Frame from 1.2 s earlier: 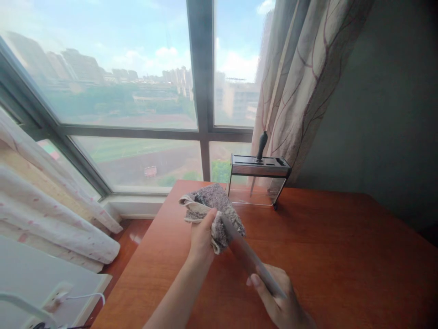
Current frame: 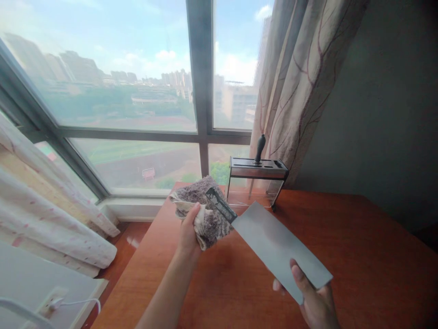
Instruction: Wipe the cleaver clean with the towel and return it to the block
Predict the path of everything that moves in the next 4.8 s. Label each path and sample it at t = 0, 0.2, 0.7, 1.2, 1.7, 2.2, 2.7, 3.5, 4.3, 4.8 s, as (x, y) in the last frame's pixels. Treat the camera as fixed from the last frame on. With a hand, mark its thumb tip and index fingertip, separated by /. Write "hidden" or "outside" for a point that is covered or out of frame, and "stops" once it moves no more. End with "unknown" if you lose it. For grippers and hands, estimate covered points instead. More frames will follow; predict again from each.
steel cleaver with dark handle: (267, 238) (260, 226) (248, 223) (235, 228) (239, 216) (248, 221) (250, 194) (256, 120) (248, 133) (243, 162)
gray patterned towel: (203, 210) (219, 221) (236, 232) (213, 218) (225, 230) (230, 232) stops
left hand: (201, 205)/(205, 204) (217, 213)/(222, 216) (240, 228)/(238, 225) (215, 209)/(217, 210) (234, 221)/(232, 224) (244, 231)/(237, 224) (245, 233)/(239, 218) (238, 225)/(232, 216) stops
right hand: (291, 263)/(284, 270) (281, 250)/(270, 253) (253, 259)/(247, 264) (251, 270)/(238, 281) (248, 259)/(238, 278) (246, 190)/(248, 173) (233, 145)/(235, 138) (249, 64)/(252, 55) (238, 90)/(240, 82) (234, 131)/(238, 124)

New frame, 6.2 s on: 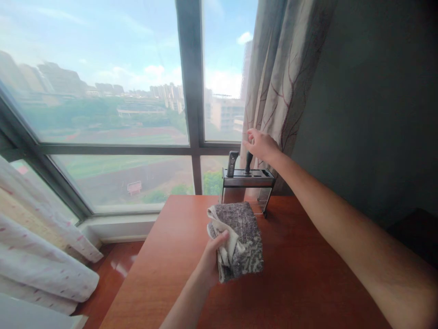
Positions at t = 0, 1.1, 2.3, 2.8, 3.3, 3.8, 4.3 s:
gray patterned towel: (236, 239) (231, 235) (224, 229) (229, 232) (214, 234) (203, 234) (196, 229)
black-handled honing steel: (247, 172) (252, 156) (254, 259) (239, 257) (225, 256) (212, 254) (214, 256)
left hand: (227, 231)/(236, 236) (214, 226)/(228, 224) (198, 224)/(217, 213) (201, 227)/(222, 218) (202, 239)/(210, 223) (201, 235)/(205, 225) (195, 228)/(199, 219)
right hand: (244, 142)/(246, 134) (250, 129)/(252, 125) (287, 283)/(281, 273) unknown

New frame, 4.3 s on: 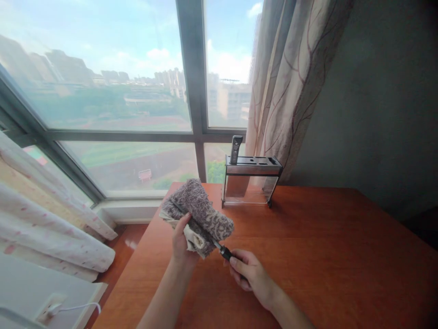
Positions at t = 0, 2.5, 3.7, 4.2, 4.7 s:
black-handled honing steel: (215, 242) (223, 255) (217, 247) (209, 233) (213, 235)
left hand: (194, 215)/(199, 206) (204, 215)/(211, 218) (199, 216)/(205, 216) (205, 216)/(210, 216) (208, 217)/(215, 222)
right hand: (230, 257)/(226, 266) (238, 274)/(229, 286) (233, 262)/(229, 275) (229, 257)/(222, 252) (228, 248)/(220, 261)

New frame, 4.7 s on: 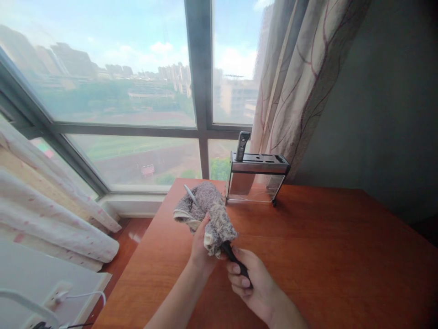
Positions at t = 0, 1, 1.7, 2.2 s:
gray patterned towel: (207, 216) (207, 215) (197, 211) (194, 207)
black-handled honing steel: (217, 232) (219, 235) (246, 253) (243, 259)
left hand: (212, 214)/(219, 219) (212, 211)/(221, 217) (205, 209)/(202, 204) (202, 208)/(198, 201)
right hand: (232, 246)/(224, 258) (237, 249)/(228, 262) (268, 276)/(259, 262) (267, 278)/(255, 281)

